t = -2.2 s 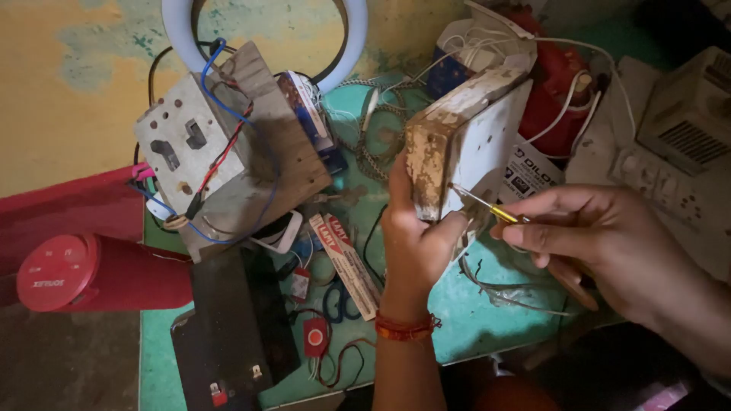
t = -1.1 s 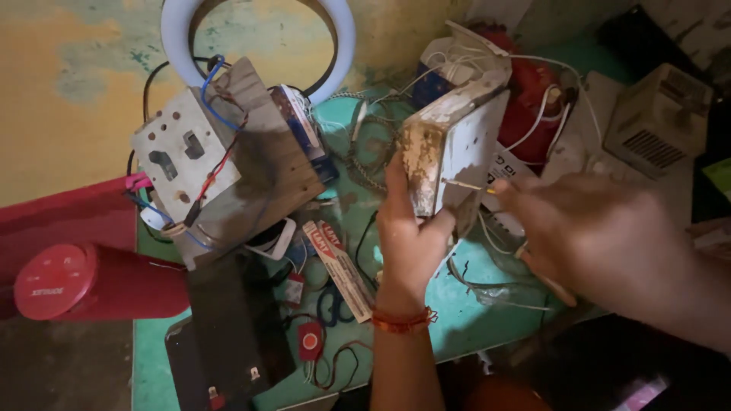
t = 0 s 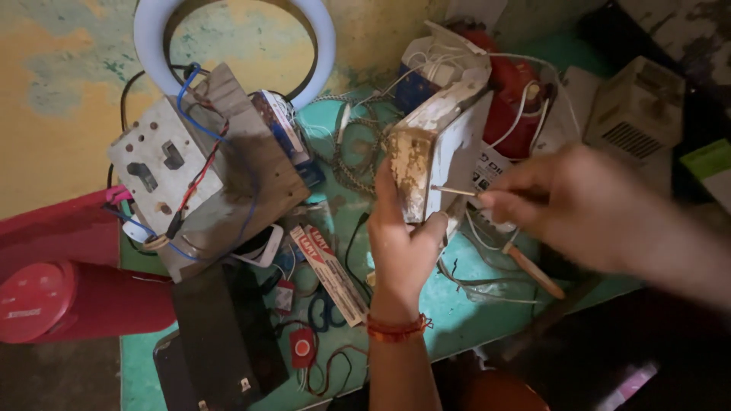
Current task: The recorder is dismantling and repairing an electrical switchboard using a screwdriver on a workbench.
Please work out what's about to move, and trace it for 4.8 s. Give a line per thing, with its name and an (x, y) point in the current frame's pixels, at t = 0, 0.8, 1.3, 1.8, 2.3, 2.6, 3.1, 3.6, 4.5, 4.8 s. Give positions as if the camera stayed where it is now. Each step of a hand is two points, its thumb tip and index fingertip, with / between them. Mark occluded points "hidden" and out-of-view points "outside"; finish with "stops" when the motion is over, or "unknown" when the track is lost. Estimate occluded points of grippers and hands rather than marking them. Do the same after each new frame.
yellow tester screwdriver: (477, 195) (467, 191) (477, 204) (486, 215) (480, 219) (488, 214) (493, 220) (488, 217) (501, 211) (501, 211)
switchboard panel, white front and brown wired back: (459, 160) (454, 162) (449, 155) (456, 146) (460, 147) (458, 146) (464, 146) (460, 146) (469, 148) (470, 147)
right hand: (483, 210)/(500, 217) (500, 202)/(485, 189) (506, 187)/(532, 166) (442, 199)/(443, 189) (439, 197)/(444, 190) (442, 199)/(446, 194) (446, 202)/(451, 196) (449, 198)/(452, 195) (456, 208)/(459, 200) (458, 205)/(457, 200)

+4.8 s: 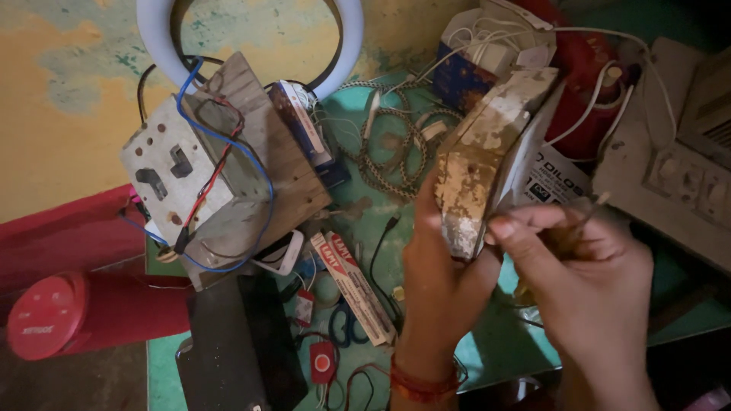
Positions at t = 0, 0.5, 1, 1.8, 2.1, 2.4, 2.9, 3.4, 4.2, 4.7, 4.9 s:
yellow tester screwdriver: (565, 239) (575, 232) (566, 236) (569, 246) (590, 244) (610, 242) (459, 291) (354, 325) (428, 325) (596, 231) (609, 201)
switchboard panel, white front and brown wired back: (529, 158) (529, 154) (525, 158) (524, 159) (525, 161) (518, 169) (467, 166) (468, 174) (470, 185) (515, 158) (523, 155)
worn wooden switchboard box: (489, 154) (491, 154) (486, 156) (485, 157) (488, 158) (490, 162) (433, 159) (437, 158) (444, 158) (472, 133) (484, 127)
left hand: (487, 231)/(437, 161) (493, 234)/(446, 172) (485, 235)/(437, 169) (488, 232)/(438, 162) (500, 237)/(450, 176) (486, 241)/(447, 163) (461, 210)/(398, 149) (468, 210)/(415, 168) (468, 203)/(421, 154) (494, 221)/(438, 150) (507, 211)/(440, 136)
right hand: (507, 227)/(507, 219) (511, 232)/(525, 197) (500, 228)/(506, 221) (507, 230)/(511, 219) (501, 241)/(510, 214) (545, 232)/(555, 220) (500, 290)/(504, 297) (302, 310)/(311, 312) (433, 280)/(421, 274) (595, 234)/(602, 196) (608, 216)/(619, 188)

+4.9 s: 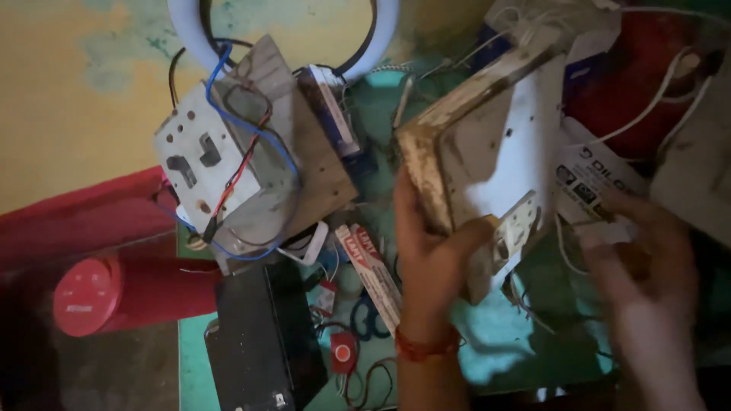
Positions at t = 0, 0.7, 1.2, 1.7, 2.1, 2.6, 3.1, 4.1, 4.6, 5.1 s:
yellow tester screwdriver: (605, 217) (668, 237) (605, 263) (537, 292) (636, 262) (597, 260) (599, 257) (629, 331) hidden hidden
switchboard panel, white front and brown wired back: (505, 171) (503, 194) (493, 178) (489, 174) (486, 221) (471, 217) (468, 218) (527, 191) (532, 186) (536, 182)
worn wooden switchboard box: (468, 143) (491, 197) (477, 180) (477, 178) (473, 223) (459, 214) (455, 201) (442, 159) stops
left hand: (485, 226)/(427, 149) (452, 200)/(438, 175) (467, 195)/(438, 164) (470, 199)/(430, 167) (454, 219)/(430, 194) (397, 209)/(406, 200) (380, 208)/(375, 199) (311, 213)/(343, 179) (307, 218)/(333, 197) (389, 226)/(413, 198)
right hand: (601, 232)/(618, 203) (620, 218)/(623, 224) (638, 293)/(649, 289) (494, 298)/(498, 269) (598, 262)/(613, 251) (559, 268)/(579, 272) (563, 265)/(572, 269) (647, 247)/(655, 243) unknown

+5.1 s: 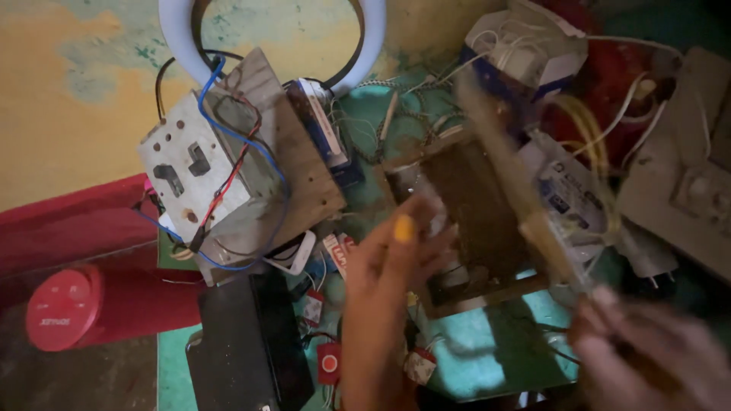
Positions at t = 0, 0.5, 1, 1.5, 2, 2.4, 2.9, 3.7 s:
yellow tester screwdriver: hidden hidden hidden (623, 272) (598, 257) (599, 247) (596, 237) hidden
switchboard panel, white front and brown wired back: (525, 188) (443, 223) (475, 232) (478, 231) (465, 219) stops
left hand: (400, 227)/(419, 201) (392, 244)/(407, 218) (392, 220)/(401, 193) (367, 211)/(415, 201) (366, 217)/(412, 201) (379, 220)/(406, 213) (377, 231)/(390, 226) (364, 231)/(360, 221)
right hand: (596, 319)/(599, 324) (470, 362)/(472, 348) (611, 265)/(592, 256) (568, 265)/(560, 257) (552, 256)/(546, 248) (544, 253)/(542, 251) (556, 252)/(574, 243) (545, 280)/(550, 264)

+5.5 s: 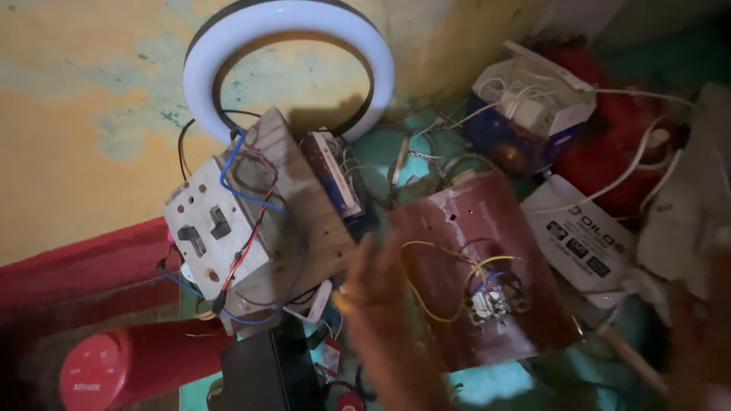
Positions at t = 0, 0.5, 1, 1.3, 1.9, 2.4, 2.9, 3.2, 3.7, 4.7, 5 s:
switchboard panel, white front and brown wired back: (480, 269) (480, 269) (480, 269) (480, 269) (480, 269) (480, 269) (480, 269) (480, 269) (480, 269) (457, 270) (461, 271)
left hand: (388, 272)/(393, 242) (604, 345)/(559, 241) (495, 353)/(530, 299) (466, 297)/(467, 265) (590, 349)/(555, 286) (449, 368)/(403, 263) (455, 262)/(462, 243) (408, 258)/(412, 228) (456, 283)/(452, 269) (465, 284)/(464, 276) (448, 275)/(444, 265)

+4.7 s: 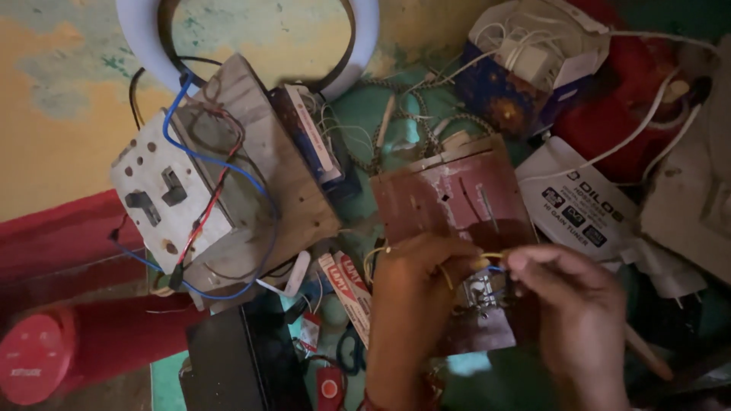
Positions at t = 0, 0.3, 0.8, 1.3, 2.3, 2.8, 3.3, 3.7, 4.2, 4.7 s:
yellow tester screwdriver: (576, 281) (576, 281) (576, 281) (576, 281) (576, 281) (576, 281) (594, 287) (652, 286) (588, 267) (582, 284)
left hand: (471, 260)/(469, 251) (451, 249)/(447, 238) (465, 269)/(470, 254) (469, 265)/(471, 248) (460, 260)/(464, 250) (472, 264)/(471, 247) (460, 264)/(469, 245) (459, 260)/(464, 241) (455, 257)/(459, 250) (446, 260)/(459, 239)
right hand: (527, 257)/(520, 250) (556, 285)/(556, 275) (552, 302)/(552, 288) (535, 323)/(528, 298) (574, 298)/(581, 298) (579, 306)/(589, 289) (565, 297)/(575, 261) (651, 314)/(656, 294) (651, 277)/(620, 271) (613, 279)/(607, 286)

